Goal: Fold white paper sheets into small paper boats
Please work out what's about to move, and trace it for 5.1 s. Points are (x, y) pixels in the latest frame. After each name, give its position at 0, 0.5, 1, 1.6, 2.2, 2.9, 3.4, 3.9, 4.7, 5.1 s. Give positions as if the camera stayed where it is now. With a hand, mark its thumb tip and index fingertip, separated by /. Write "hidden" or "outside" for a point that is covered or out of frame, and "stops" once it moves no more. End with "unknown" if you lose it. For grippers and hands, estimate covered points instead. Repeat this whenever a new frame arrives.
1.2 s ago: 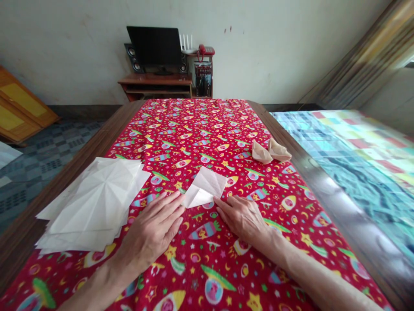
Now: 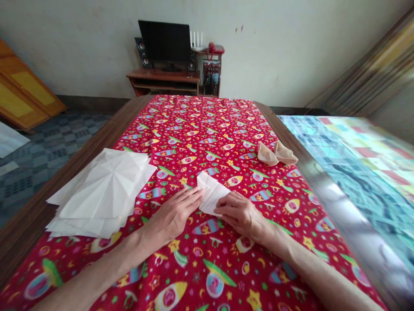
left hand: (184, 209)/(207, 198) (187, 212)/(206, 200) (190, 213)/(208, 201) (189, 218)/(208, 204) (190, 217)/(207, 204) (175, 223)/(206, 209) (207, 190)/(211, 190) (205, 189)/(214, 176) (204, 188)/(207, 182) (205, 183)/(205, 183)
right hand: (219, 214)/(215, 214) (217, 195)/(223, 203) (215, 195)/(221, 199) (215, 196)/(222, 200) (210, 227)/(204, 206) (230, 224)/(221, 210) (222, 201)/(228, 205) (225, 202)/(232, 195) (227, 185)/(228, 188) (225, 184)/(226, 186)

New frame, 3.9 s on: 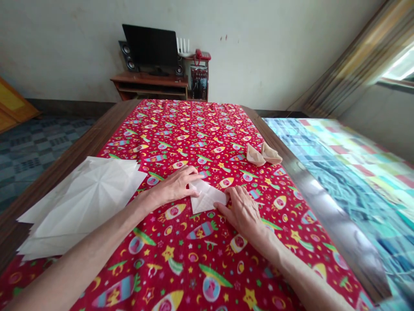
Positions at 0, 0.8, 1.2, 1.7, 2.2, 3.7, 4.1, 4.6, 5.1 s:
folded white paper sheet: (206, 196) (206, 192) (207, 193) (206, 192) (205, 185) (206, 191) (206, 192) (208, 195) (209, 188)
left hand: (198, 193)/(206, 179) (197, 192)/(199, 186) (198, 187)/(197, 186) (189, 193)/(198, 191) (215, 214)/(221, 193) (196, 185)/(198, 175) (194, 189)/(194, 180) (196, 190)/(194, 189) (195, 188)/(200, 190)
right hand: (218, 204)/(224, 196) (219, 187)/(220, 190) (217, 186)/(218, 188) (224, 194)/(217, 192) (225, 197)/(218, 194) (221, 192)/(221, 193) (223, 188)/(223, 188) (223, 187)/(222, 176) (229, 190)/(224, 190)

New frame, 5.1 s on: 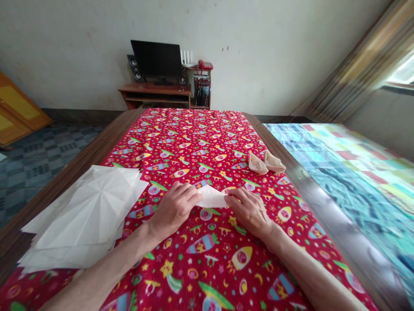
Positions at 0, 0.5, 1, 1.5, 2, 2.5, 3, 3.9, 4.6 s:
folded white paper sheet: (210, 198) (207, 202) (206, 198) (205, 198) (205, 195) (203, 194) (207, 196) (203, 197) (197, 193)
left hand: (195, 198)/(200, 200) (192, 212)/(195, 213) (189, 203)/(186, 208) (189, 201)/(189, 195) (216, 225)/(220, 203) (215, 225)/(220, 205) (205, 226)/(211, 206) (198, 206)/(204, 192) (205, 200)/(194, 176)
right hand: (230, 200)/(225, 200) (227, 210)/(224, 208) (222, 197)/(228, 205) (221, 197)/(227, 204) (222, 197)/(227, 205) (222, 215)/(209, 200) (221, 229)/(215, 204) (212, 206)/(209, 205) (210, 201)/(209, 199)

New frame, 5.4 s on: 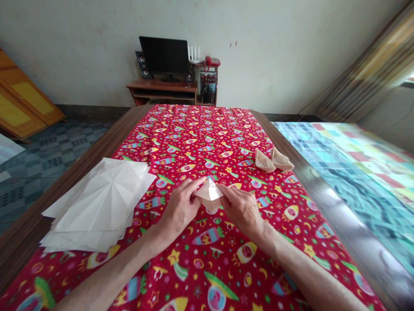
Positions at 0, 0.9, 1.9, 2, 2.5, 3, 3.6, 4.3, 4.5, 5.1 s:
folded white paper sheet: (210, 194) (209, 203) (208, 202) (208, 203) (208, 203) (208, 204) (208, 204) (207, 204) (207, 204) (211, 205)
left hand: (196, 193)/(206, 179) (197, 205)/(209, 193) (200, 212)/(207, 209) (199, 209)/(205, 204) (198, 200)/(197, 205) (197, 204)/(196, 208) (197, 200)/(193, 205) (196, 199)/(193, 204) (195, 199)/(195, 202) (199, 207)/(211, 198)
right hand: (223, 194)/(218, 188) (220, 204)/(217, 202) (221, 205)/(215, 202) (220, 207)/(213, 203) (218, 202)/(217, 206) (216, 198)/(217, 201) (215, 196)/(219, 200) stops

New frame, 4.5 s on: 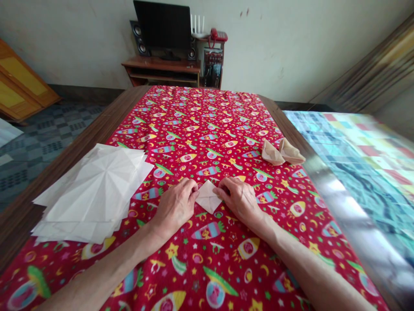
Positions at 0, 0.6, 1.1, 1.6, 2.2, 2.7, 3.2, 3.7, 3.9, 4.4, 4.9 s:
folded white paper sheet: (208, 197) (212, 198) (208, 198) (209, 197) (210, 197) (209, 186) (211, 192) (208, 198) (208, 196) (206, 196) (205, 194)
left hand: (196, 192)/(196, 194) (199, 200)/(212, 191) (191, 206)/(211, 190) (180, 210)/(199, 196) (201, 189)/(197, 195) (202, 181)/(205, 179) (203, 190)/(206, 179) (201, 195)/(206, 195) (194, 209)/(209, 208) (194, 208)/(204, 202) (194, 209)/(202, 208)
right hand: (215, 190)/(221, 192) (216, 188)/(221, 192) (217, 217)/(207, 195) (229, 211)/(219, 196) (221, 203)/(218, 194) (217, 188)/(213, 193) (217, 187)/(218, 193) (219, 194)/(214, 193) (220, 196)/(213, 193) (225, 209)/(214, 203) (220, 205)/(211, 201)

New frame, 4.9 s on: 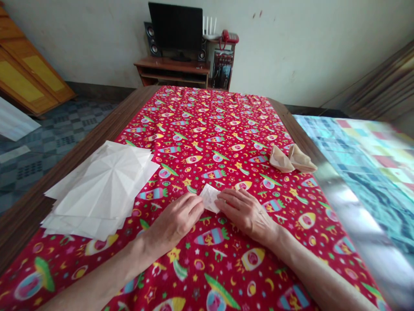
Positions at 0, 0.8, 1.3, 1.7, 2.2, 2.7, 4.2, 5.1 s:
folded white paper sheet: (210, 198) (209, 194) (208, 194) (211, 190) (211, 190) (208, 195) (208, 186) (212, 192)
left hand: (198, 212)/(206, 212) (197, 197)/(193, 201) (198, 196)/(199, 192) (210, 218)/(219, 199) (207, 220)/(218, 199) (188, 221)/(200, 202) (209, 192)/(206, 168) (206, 196)/(216, 176)
right hand: (225, 211)/(215, 206) (218, 193)/(223, 197) (217, 192)/(222, 195) (216, 192)/(223, 195) (229, 213)/(214, 197) (234, 212)/(218, 199) (216, 191)/(217, 196) (215, 194)/(212, 196)

